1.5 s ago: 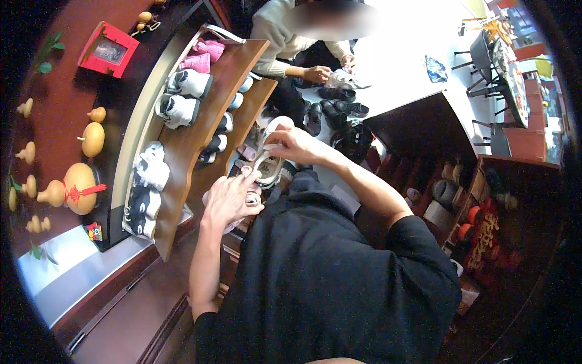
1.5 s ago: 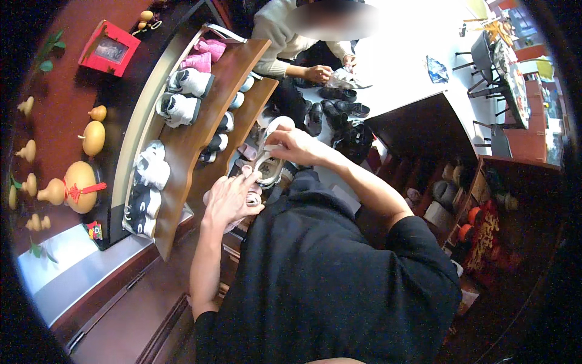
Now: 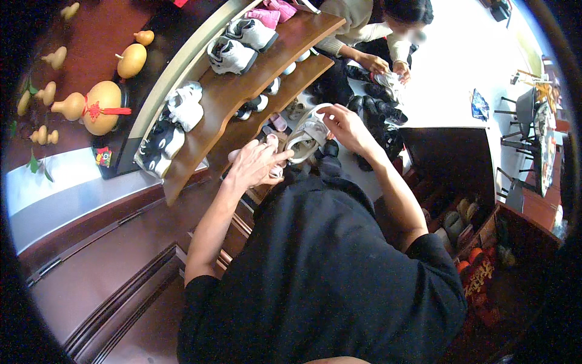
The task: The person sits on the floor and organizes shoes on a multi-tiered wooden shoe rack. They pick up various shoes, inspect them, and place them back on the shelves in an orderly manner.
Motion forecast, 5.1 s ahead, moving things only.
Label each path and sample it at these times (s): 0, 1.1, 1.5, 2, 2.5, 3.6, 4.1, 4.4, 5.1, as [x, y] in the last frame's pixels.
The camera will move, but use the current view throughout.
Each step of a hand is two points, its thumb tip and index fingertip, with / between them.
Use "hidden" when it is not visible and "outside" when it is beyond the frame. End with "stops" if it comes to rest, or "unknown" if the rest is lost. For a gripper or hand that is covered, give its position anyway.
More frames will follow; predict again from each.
white strap sneaker with navy heel: [307, 135] [308, 107] [312, 94] [306, 96] [300, 122] [320, 144] [339, 113] [330, 93] [290, 108]
soft pale pink slippers: [269, 146] [273, 141] [275, 137] [278, 131] [273, 138] [273, 132] [271, 133] [268, 140] [275, 160]
small pink sneaker with striped sole: [264, 169] [279, 166] [291, 157] [284, 151] [278, 158] [281, 157] [262, 163] [252, 159] [251, 168]
left hand: [280, 178]/[291, 152] [296, 172]/[295, 143] [302, 161]/[296, 127] [288, 156]/[299, 118] [288, 156]/[290, 136] [286, 153]/[308, 134] [281, 155]/[277, 108] [260, 136]/[245, 103] [227, 133]/[268, 111]
right hand: [324, 122]/[320, 115] [310, 124]/[324, 97] [321, 116]/[334, 88] [317, 125]/[321, 89] [325, 131]/[330, 99] [322, 112]/[326, 111] [360, 95]/[349, 91] [364, 92]/[357, 78] [311, 130]/[309, 110]

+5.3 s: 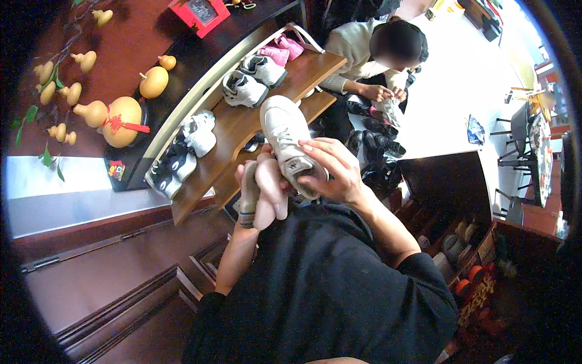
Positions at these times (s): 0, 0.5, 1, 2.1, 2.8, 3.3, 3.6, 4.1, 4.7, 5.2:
white strap sneaker with navy heel: [290, 144] [272, 159] [266, 168] [290, 169] [300, 159] [304, 156] [302, 156] [305, 155] [307, 158] [297, 159]
soft pale pink slippers: [270, 191] [249, 203] [241, 209] [262, 209] [272, 204] [281, 205] [276, 204] [286, 202] [285, 205] [270, 200]
small pink sneaker with striped sole: [247, 194] [230, 207] hidden [242, 208] [249, 208] [255, 209] [252, 207] [260, 208] [260, 209] [247, 204]
left hand: [234, 166]/[270, 146] [221, 167]/[254, 162] [215, 177]/[249, 160] [230, 176]/[266, 171] [232, 184]/[272, 165] [244, 188]/[274, 162] [236, 179]/[275, 161] [257, 185]/[284, 163] [258, 184]/[284, 168] [236, 177]/[277, 158]
right hand: [302, 177]/[303, 145] [330, 158]/[332, 135] [303, 181]/[302, 145] [296, 153]/[286, 136] [310, 139]/[297, 126] [313, 139]/[300, 123] [309, 137]/[300, 119] [320, 135]/[309, 120] [324, 138]/[317, 132] [321, 131]/[313, 114]

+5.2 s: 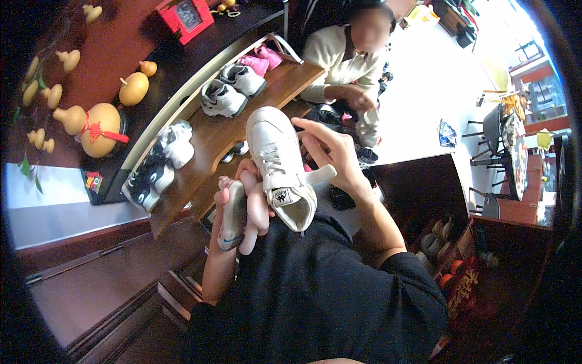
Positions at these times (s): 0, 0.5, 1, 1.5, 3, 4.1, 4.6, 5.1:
white strap sneaker with navy heel: [280, 168] [283, 172] [279, 177] [273, 182] [203, 219] [212, 213] [214, 201] [231, 179]
soft pale pink slippers: [255, 210] [257, 213] [252, 216] [247, 221] [208, 255] [203, 249] [206, 242] [217, 225]
small pink sneaker with striped sole: [232, 215] [233, 215] [232, 221] [228, 227] [198, 263] [192, 254] [192, 246] [197, 228]
white chunky sneaker: [367, 126] [367, 126] [367, 126] [367, 126] [367, 126] [193, 127] stops
left hand: [220, 188]/[259, 168] [225, 188]/[260, 178] [219, 187]/[258, 180] [214, 198]/[254, 184] [183, 247]/[194, 230] [179, 233]/[194, 219] [183, 220]/[200, 209] [190, 202]/[215, 188]
right hand: [303, 140]/[295, 124] [312, 155]/[301, 140] [304, 156]/[290, 144] [299, 161]/[285, 150] [190, 155]/[186, 132] [213, 129]/[202, 113] [249, 167]/[245, 161] [279, 146]/[276, 140]

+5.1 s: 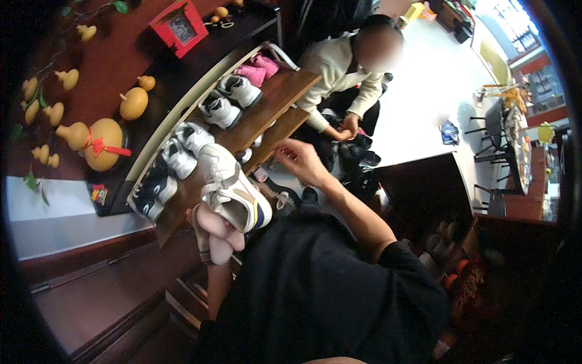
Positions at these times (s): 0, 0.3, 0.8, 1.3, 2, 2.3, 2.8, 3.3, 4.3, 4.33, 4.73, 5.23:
white strap sneaker with navy heel: [233, 187] [231, 193] [231, 205] [234, 200] [229, 209] [224, 211] [231, 185] [240, 173] [263, 164] [261, 164] [261, 162] [279, 163]
soft pale pink slippers: [220, 233] [221, 238] [226, 249] [223, 244] [224, 253] [216, 253] [223, 229] [239, 216] [243, 205] [243, 207] [241, 206] [229, 201]
small pink sneaker with striped sole: [201, 236] [203, 244] [209, 256] [206, 248] [209, 258] [208, 251] [207, 238] [221, 225] [224, 210] [224, 210] [220, 216] [217, 216]
left hand: [193, 211]/[218, 197] [188, 219]/[211, 201] [190, 228]/[216, 208] [189, 224]/[214, 211] [190, 236]/[214, 217] [186, 219]/[211, 203] [189, 212]/[214, 199] [220, 195]/[223, 189] [211, 177]/[238, 166] [213, 177]/[242, 168] [203, 185]/[233, 173] [194, 200]/[218, 181]
right hand: [277, 154]/[274, 148] [263, 112]/[265, 94] [240, 106]/[251, 93] [257, 89]/[253, 66] [252, 86]/[259, 74] [257, 93]/[256, 76] [301, 127]/[299, 116] [261, 182]/[250, 161] [269, 179]/[258, 164] [268, 178]/[257, 164] [286, 161]/[274, 148] [299, 156]/[286, 145]

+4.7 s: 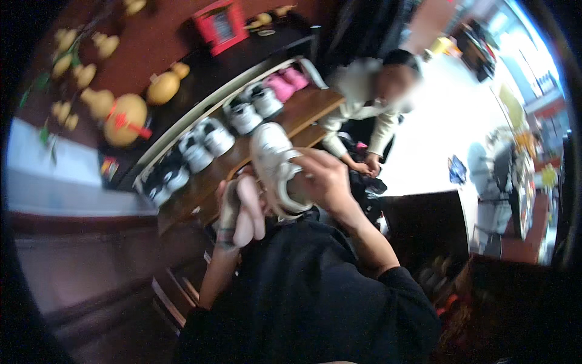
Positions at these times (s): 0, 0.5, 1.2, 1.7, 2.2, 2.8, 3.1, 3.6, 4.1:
white strap sneaker with navy heel: [278, 170] [294, 175] [287, 181] [282, 182] [287, 188] [291, 192] [294, 194] [291, 190] [300, 205]
soft pale pink slippers: [250, 209] [238, 202] [250, 200] [252, 206] [253, 205] [252, 199] [255, 195] [260, 184] [271, 176]
small pink sneaker with striped sole: [228, 215] [224, 215] [238, 214] [236, 221] [237, 218] [233, 217] [235, 216] [240, 205] [249, 198]
left hand: [217, 182]/[249, 176] [204, 195]/[231, 181] [211, 191]/[241, 184] [218, 193]/[240, 185] [219, 190]/[246, 185] [210, 190]/[239, 181] [213, 188]/[243, 178] [211, 179]/[242, 168] [219, 168]/[244, 152]
right hand: [302, 174]/[292, 159] [314, 171]/[304, 158] [304, 183]/[296, 168] [295, 189]/[289, 175] [293, 191]/[289, 181] [295, 193]/[285, 177] [297, 193]/[282, 175] [300, 194]/[280, 169] [302, 198]/[282, 180]

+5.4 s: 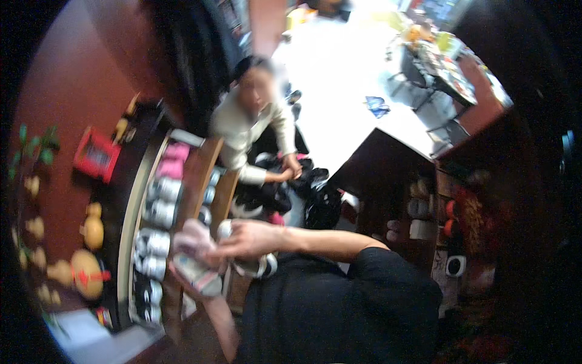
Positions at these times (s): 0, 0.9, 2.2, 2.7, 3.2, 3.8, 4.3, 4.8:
white strap sneaker with navy heel: [247, 255] [250, 258] [250, 251] [246, 251] [248, 254] [236, 212] [235, 222] [219, 231]
soft pale pink slippers: [195, 241] [211, 235] [212, 225] [207, 246] [205, 258] [207, 269] [204, 246] [202, 250]
small pink sneaker with striped sole: [196, 274] [198, 260] [195, 252] [214, 282] [219, 289] [213, 305] [211, 274] [225, 276]
left hand: [170, 263]/[184, 238] [173, 273]/[179, 254] [182, 273]/[188, 252] [194, 265]/[206, 255] [203, 263]/[212, 258] [197, 269]/[210, 254] [203, 251]/[207, 247] [203, 253]/[212, 243]
right hand: [235, 254]/[208, 252] [245, 245]/[227, 241] [243, 237]/[227, 233] [237, 252]/[227, 250] [233, 263]/[222, 263] [228, 228]/[223, 219] [226, 243]/[221, 235] [235, 229]/[231, 225]

